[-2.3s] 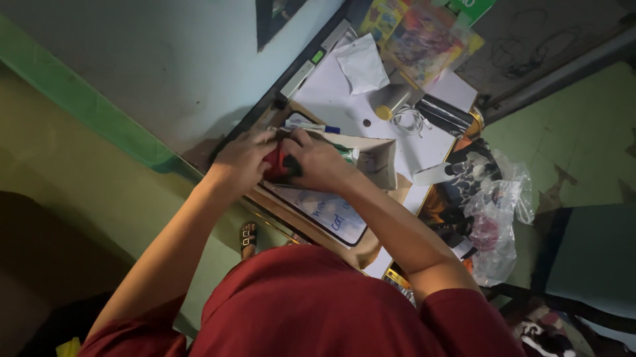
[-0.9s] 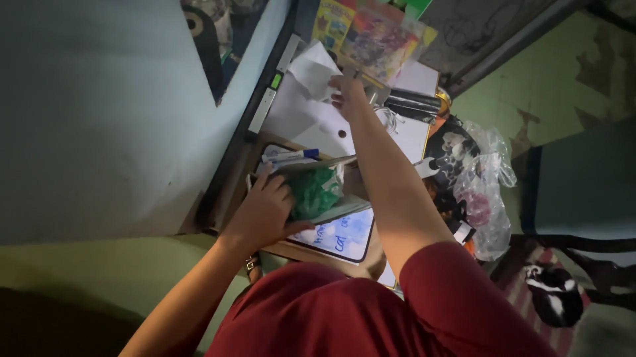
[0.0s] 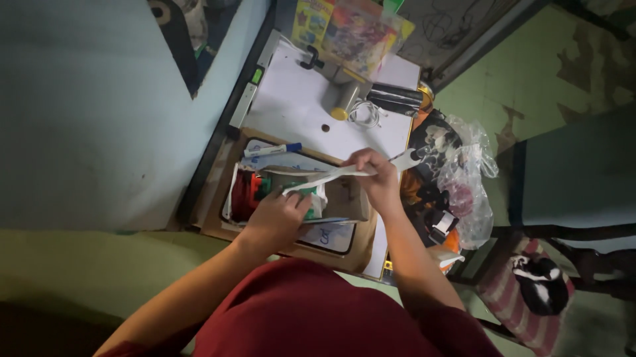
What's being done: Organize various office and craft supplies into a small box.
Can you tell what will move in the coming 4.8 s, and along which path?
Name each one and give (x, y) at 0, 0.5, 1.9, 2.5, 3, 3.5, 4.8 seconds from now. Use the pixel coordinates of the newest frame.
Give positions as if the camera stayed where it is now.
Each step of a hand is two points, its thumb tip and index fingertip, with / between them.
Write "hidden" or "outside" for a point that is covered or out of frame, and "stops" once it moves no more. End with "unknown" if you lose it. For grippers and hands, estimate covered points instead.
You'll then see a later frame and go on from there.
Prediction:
small cardboard box: (296, 196) (295, 197) (298, 192) (297, 194) (298, 195) (296, 197) (285, 206)
white flat packet: (326, 178) (300, 184) (334, 196) (324, 171) (318, 168) (306, 174) hidden
white bottle with dark cap: (407, 159) (407, 159) (413, 154) (368, 194) (336, 193) (319, 196) (308, 203)
left hand: (309, 227)/(308, 196) (318, 227)/(307, 206) (326, 245)/(322, 188) (305, 176)/(305, 165) (304, 198)/(306, 176) (273, 184)/(279, 176) (291, 232)/(313, 205)
right hand: (352, 176)/(358, 170) (339, 187)/(334, 180) (401, 158)/(415, 145) (359, 212)/(362, 182) (328, 203)/(330, 181) (315, 211)/(319, 186) (290, 161)/(286, 145)

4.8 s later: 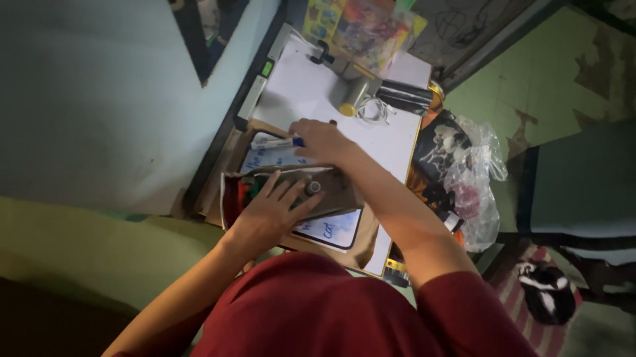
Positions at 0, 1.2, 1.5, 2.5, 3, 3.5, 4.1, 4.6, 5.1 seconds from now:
small cardboard box: (290, 196) (296, 204) (293, 203) (296, 202) (297, 200) (297, 198) (304, 201) stops
white bottle with dark cap: (312, 188) (312, 188) (312, 188) (312, 188) (312, 188) (301, 199) (279, 195) (273, 180) (301, 178)
gray phone holder with black clamp: (352, 84) (358, 84) (357, 81) (340, 163) (334, 176) (335, 185) (326, 181) (312, 201) (313, 215)
left hand: (295, 223)/(318, 196) (316, 247)/(321, 214) (322, 221)/(329, 195) (298, 202)/(305, 170) (301, 205)/(301, 170) (306, 210)/(291, 160) (290, 209)/(274, 180) (278, 194)/(261, 165) (311, 189)/(302, 159)
right hand: (297, 153)/(294, 137) (340, 105)/(350, 84) (342, 105)/(353, 82) (342, 185)/(338, 169) (323, 193)/(334, 166) (334, 203)/(324, 166) (329, 198)/(327, 176) (326, 213)/(310, 188) (328, 216)/(313, 198)

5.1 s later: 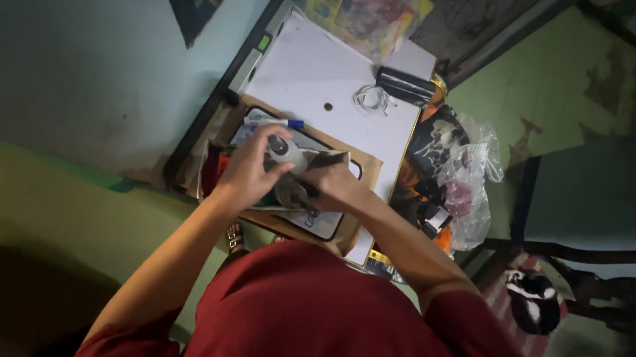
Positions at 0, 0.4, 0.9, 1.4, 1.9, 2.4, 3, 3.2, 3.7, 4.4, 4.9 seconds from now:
small cardboard box: (278, 178) (280, 173) (283, 172) (279, 171) (276, 175) (274, 172) (277, 168) (290, 137) (322, 50) (300, 56) (287, 48)
white bottle with dark cap: (284, 153) (299, 159) (299, 162) (278, 28) stops
coiled white cable: (372, 99) (372, 99) (372, 99) (370, 99) (341, 100) (289, 52) stops
left hand: (292, 164)/(284, 131) (305, 173)/(309, 149) (301, 176)/(298, 142) (284, 210)/(262, 135) (272, 208)/(244, 130) (231, 202)/(197, 135) (210, 153)/(202, 164) (225, 144)/(219, 157) (263, 71)/(259, 80) (262, 86)/(254, 93) (267, 102)/(260, 69)
right hand: (311, 197)/(297, 176) (334, 175)/(338, 171) (351, 153)/(359, 136) (368, 114)/(378, 100) (347, 109)/(343, 98) (311, 149)/(302, 119) (345, 181)/(336, 183) (364, 129)/(357, 137) (387, 23)/(377, 24) (337, 33)/(346, 25) (299, 60)/(319, 43)

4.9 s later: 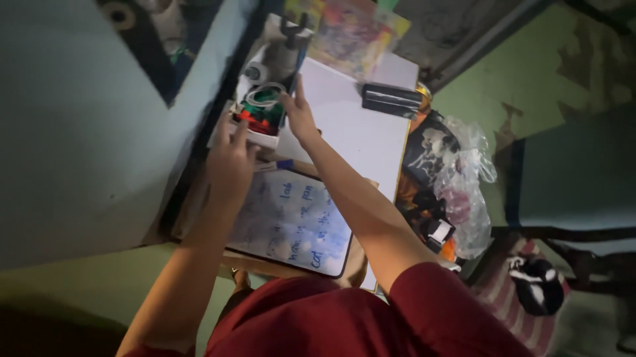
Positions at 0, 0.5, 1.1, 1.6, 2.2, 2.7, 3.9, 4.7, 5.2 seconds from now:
black rectangular case: (392, 100) (389, 98) (368, 126) (287, 201) (298, 200) (304, 203) (296, 204) stops
clear plastic bag with red print: (463, 186) (463, 186) (463, 186) (463, 186) (467, 176) (591, 178) outside outside outside
left hand: (257, 149)/(246, 119) (261, 138)/(244, 109) (249, 170)/(231, 141) (281, 222)/(280, 198) (348, 230)/(348, 212) (352, 250)/(353, 229) outside outside outside
right hand: (282, 95)/(300, 75) (390, 97)/(400, 73) (369, 138)/(375, 128) (302, 214)/(306, 182) (461, 199)/(483, 190) (635, 201)/outside outside/(446, 350) outside outside

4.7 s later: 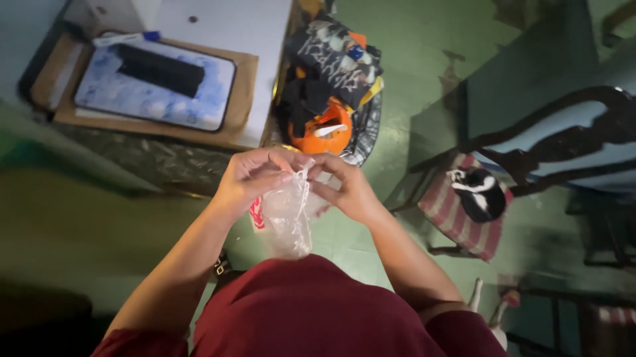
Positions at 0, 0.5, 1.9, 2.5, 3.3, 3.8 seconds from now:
clear plastic bag with red print: (286, 210) (279, 229) (306, 227) (311, 232) (303, 241) (311, 228)
left hand: (287, 180)/(289, 176) (300, 204)/(298, 197) (305, 204)/(304, 201) (309, 204)/(307, 203) (304, 206)/(302, 200) (304, 208)/(301, 203)
right hand: (311, 191)/(309, 168) (311, 187)/(310, 174) (311, 203)/(314, 198) (315, 203)/(321, 199) (313, 201)/(311, 199) (310, 206)/(313, 201)

